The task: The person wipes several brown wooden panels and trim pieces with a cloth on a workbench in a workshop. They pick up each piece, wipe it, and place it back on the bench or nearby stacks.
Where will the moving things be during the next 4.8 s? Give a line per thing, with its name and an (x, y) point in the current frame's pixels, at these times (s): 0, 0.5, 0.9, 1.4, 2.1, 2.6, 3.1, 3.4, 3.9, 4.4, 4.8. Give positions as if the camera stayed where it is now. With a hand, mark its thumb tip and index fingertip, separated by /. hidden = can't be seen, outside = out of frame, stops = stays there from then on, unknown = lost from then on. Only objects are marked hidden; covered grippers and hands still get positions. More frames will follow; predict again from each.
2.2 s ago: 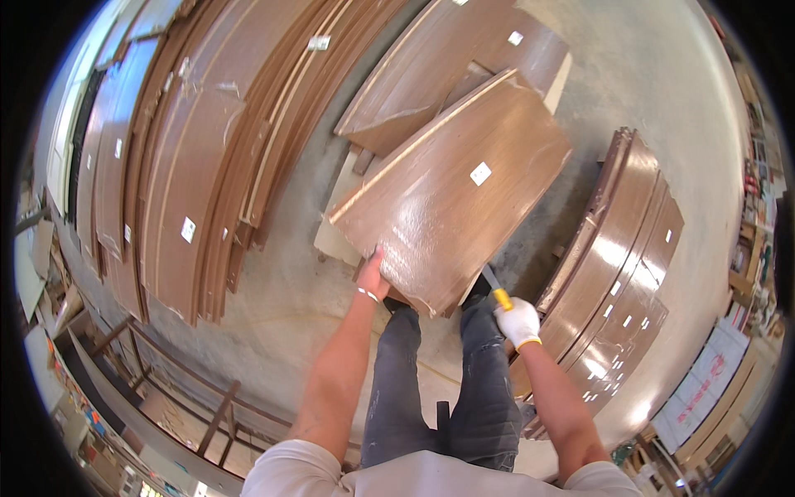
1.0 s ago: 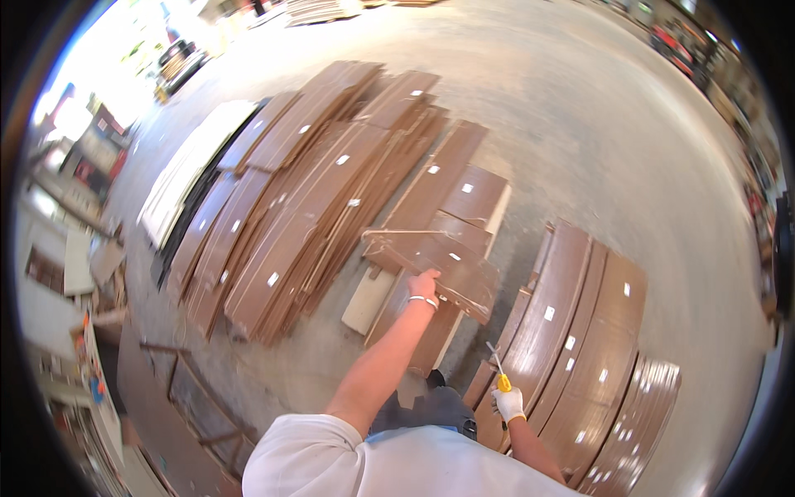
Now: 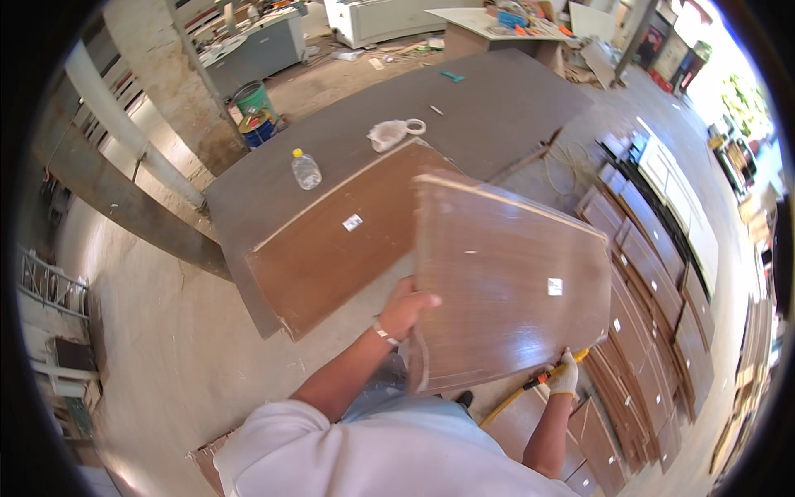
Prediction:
wide brown panel with central label: (509, 286) (342, 247) (343, 229) (373, 222) hidden hidden hidden hidden hidden hidden hidden
wide brown panel with off-center label: (522, 429) (522, 429) (522, 429) (522, 429) (522, 429) (522, 429) (519, 425) (514, 423) (527, 425) (566, 428) (583, 450)
yellow air blow gun with hose: (576, 357) (459, 237) (436, 232) (460, 343) (497, 424) (469, 423) (457, 421) (448, 421) (474, 464) (469, 453) (516, 460)
left hand: (434, 304)/(444, 290) (272, 308)/(275, 289) (274, 285)/(277, 277) (311, 284)/(310, 282) (529, 377)/(524, 379) (495, 400)/(490, 399) (500, 389)/(487, 382) (500, 395)/(487, 388) (502, 379)/(490, 377) (572, 418)/(569, 410) (606, 467)/(613, 447)
right hand: (565, 349)/(562, 351) (446, 243)/(449, 248) (424, 243)/(427, 247) (454, 348)/(458, 348) (489, 428)/(488, 426) (467, 427)/(463, 424) (459, 419)/(454, 421) (450, 419)/(445, 421) (476, 459)/(466, 459) (471, 450)/(461, 450) (520, 458)/(510, 460)

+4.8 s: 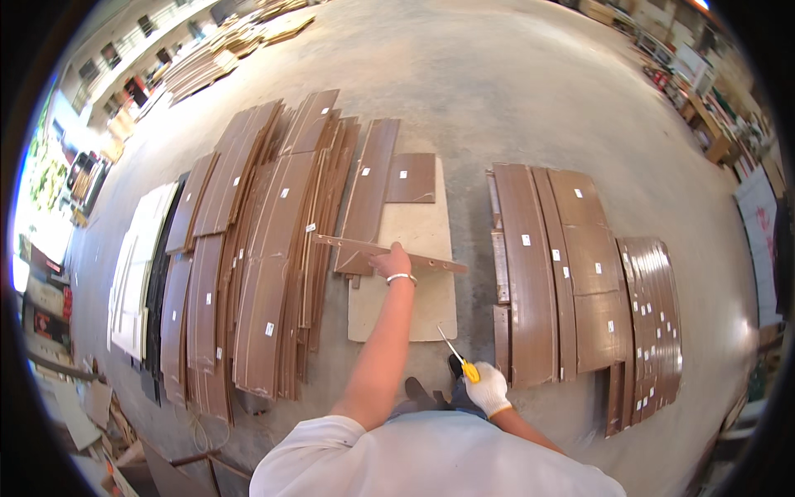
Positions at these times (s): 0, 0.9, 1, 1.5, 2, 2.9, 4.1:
wide brown panel with off-center label: (391, 255) (398, 319) (404, 322) (407, 305) (371, 453) outside outside
yellow air blow gun with hose: (470, 370) (488, 349) (497, 333) (484, 286) (412, 345) outside (473, 409)
left hand: (394, 245)/(369, 254) (381, 362)/(377, 361) (388, 368)/(384, 367) (412, 326)/(412, 326) outside outside outside
right hand: (467, 373)/(473, 372) (501, 358)/(505, 360) (505, 344)/(510, 347) (476, 293)/(478, 304) (402, 356)/(403, 363) outside (482, 417)/(474, 399)

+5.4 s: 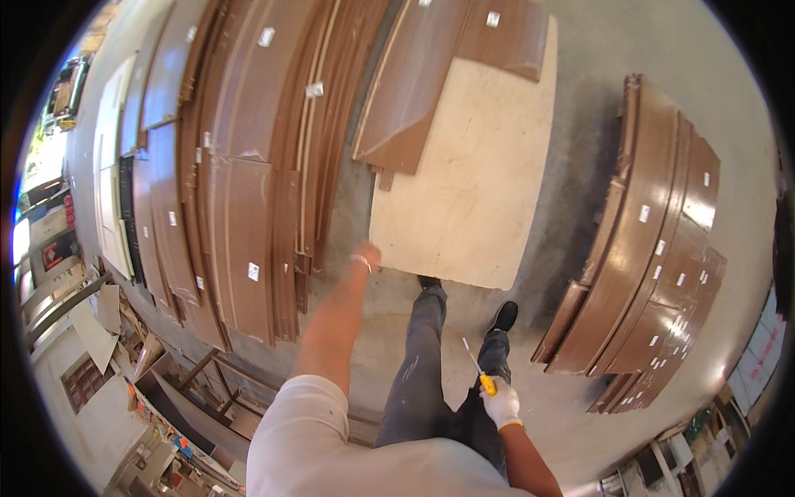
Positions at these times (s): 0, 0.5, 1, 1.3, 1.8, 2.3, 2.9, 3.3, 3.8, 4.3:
long brown panel: (407, 77) (403, 109) (450, 133) (451, 173) (450, 237) (434, 343) (423, 433) (418, 459) outside (403, 481)
yellow air blow gun with hose: (487, 384) (474, 374) (474, 339) (500, 327) (563, 273) (491, 287) (481, 360) (497, 413) (485, 465) (514, 345)
left hand: (376, 260)/(373, 258) (354, 150)/(352, 152) (422, 249)/(418, 247) (417, 302)/(418, 299) (417, 355)/(418, 353) (403, 421)/(403, 415) (397, 468)/(387, 461) (378, 469)/(375, 459) outside outside/(357, 489)
right hand: (485, 390)/(492, 380) (468, 380)/(474, 371) (469, 344)/(476, 340) (494, 333)/(502, 335) (550, 282)/(553, 292) (483, 297)/(484, 300) (472, 372)/(472, 368) (495, 420)/(498, 412) (488, 468)/(490, 460) (505, 362)/(508, 354)

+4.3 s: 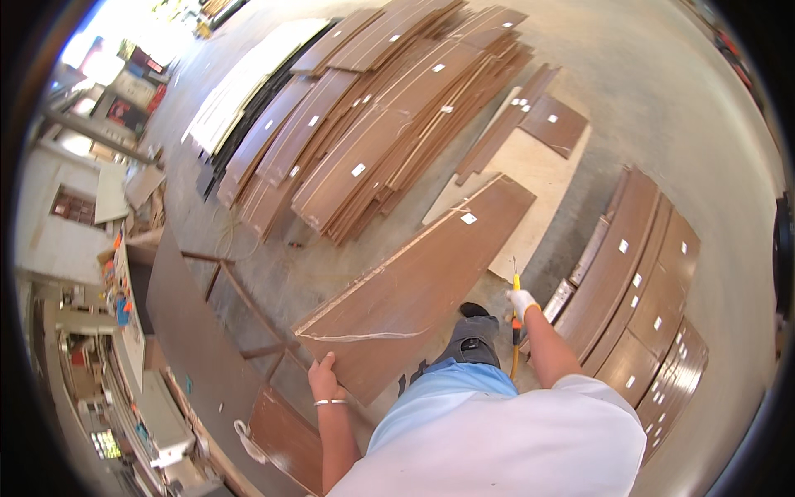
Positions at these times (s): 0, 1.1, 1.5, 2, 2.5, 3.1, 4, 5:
long brown panel: (416, 286) (404, 357) (374, 450) (377, 481) (353, 474) (334, 471) (334, 471) hidden
yellow air blow gun with hose: (515, 283) (479, 222) (332, 351) (323, 435) (337, 446) (421, 418) (435, 372) (534, 312)
left hand: (332, 352)/(328, 344) (370, 473)/(384, 468) outside outside outside (366, 469)/(353, 476) (376, 399)/(384, 400) (405, 278)/(402, 278)
right hand: (506, 294)/(508, 299) (468, 232)/(462, 238) (342, 365)/(339, 361) (336, 444)/(337, 434) (350, 448)/(346, 440) (428, 423)/(429, 414) (445, 368)/(450, 364) (527, 318)/(528, 324)

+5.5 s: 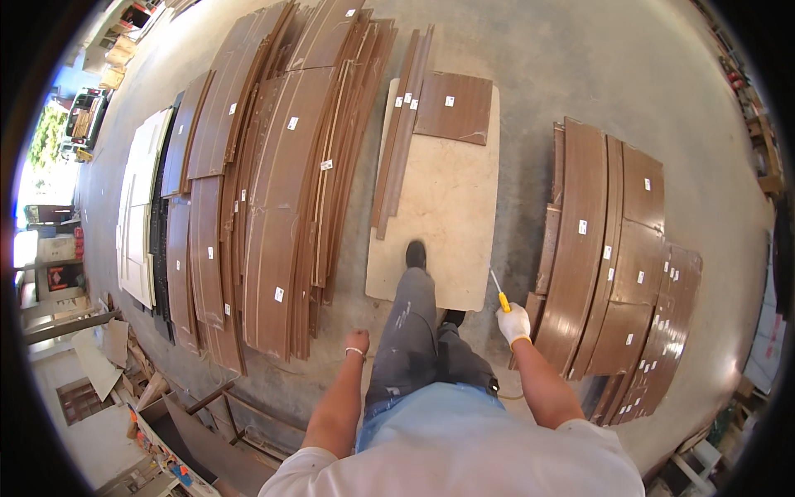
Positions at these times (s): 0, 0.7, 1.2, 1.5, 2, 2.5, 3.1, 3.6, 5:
bunch of narrow brown trim strips: (401, 128) (393, 164) (394, 161) (397, 168) (395, 164) (388, 158) (392, 151) (399, 149) (385, 187)
yellow air blow gun with hose: (504, 302) (481, 269) (465, 269) (469, 272) (464, 269) (450, 273) (453, 277) (461, 272) (443, 321)
left hand: (367, 332)/(367, 333) (392, 194)/(371, 186) (392, 192)/(375, 192) (397, 216)/(380, 202) (387, 227)/(376, 215) (376, 231)/(367, 223) (386, 224)/(375, 221) (397, 208)/(386, 201) (365, 271)/(355, 262)
right hand: (502, 310)/(504, 310) (476, 273)/(478, 266) (461, 272)/(463, 265) (465, 276)/(466, 268) (460, 272)/(463, 268) (452, 273)/(454, 273) (454, 277)/(456, 277) (458, 275)/(462, 273) (451, 339)/(450, 339)

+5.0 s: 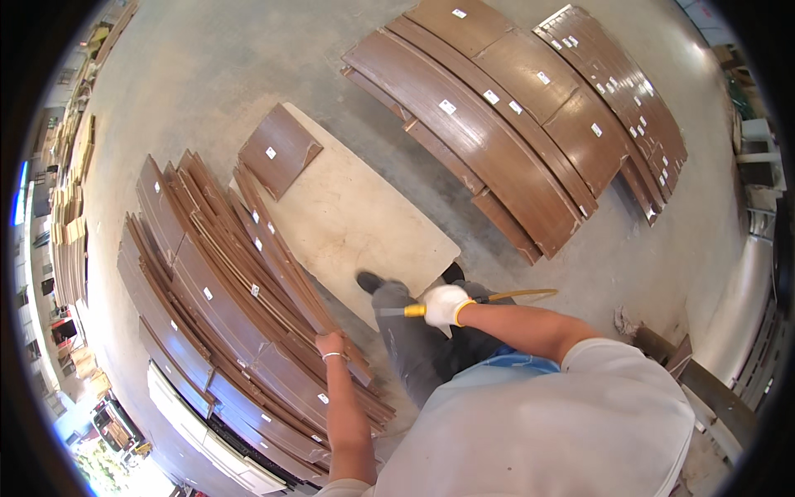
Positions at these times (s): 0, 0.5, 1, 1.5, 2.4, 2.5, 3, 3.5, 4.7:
bunch of narrow brown trim strips: (288, 267) (354, 326) (418, 381) (431, 383) (418, 372) (419, 371) (410, 360) (415, 351) (409, 344)
yellow air blow gun with hose: (415, 311) (442, 322) (454, 354) (467, 344) (452, 339) (455, 342) (475, 310) (482, 316) (486, 310)
left hand: (341, 332)/(330, 332) (431, 397)/(414, 399) (481, 424)/(475, 417) (495, 432)/(502, 425) (480, 429)/(486, 427) (482, 427)/(492, 423) (483, 423)/(469, 433) (485, 419)/(466, 424) (480, 420)/(461, 422)
right hand: (434, 317)/(438, 315) (458, 324)/(461, 319) (468, 353)/(471, 344) (483, 344)/(490, 341) (465, 344)/(470, 340) (468, 347)/(472, 343) (489, 319)/(492, 312) (494, 324)/(495, 321) (495, 317)/(496, 313)

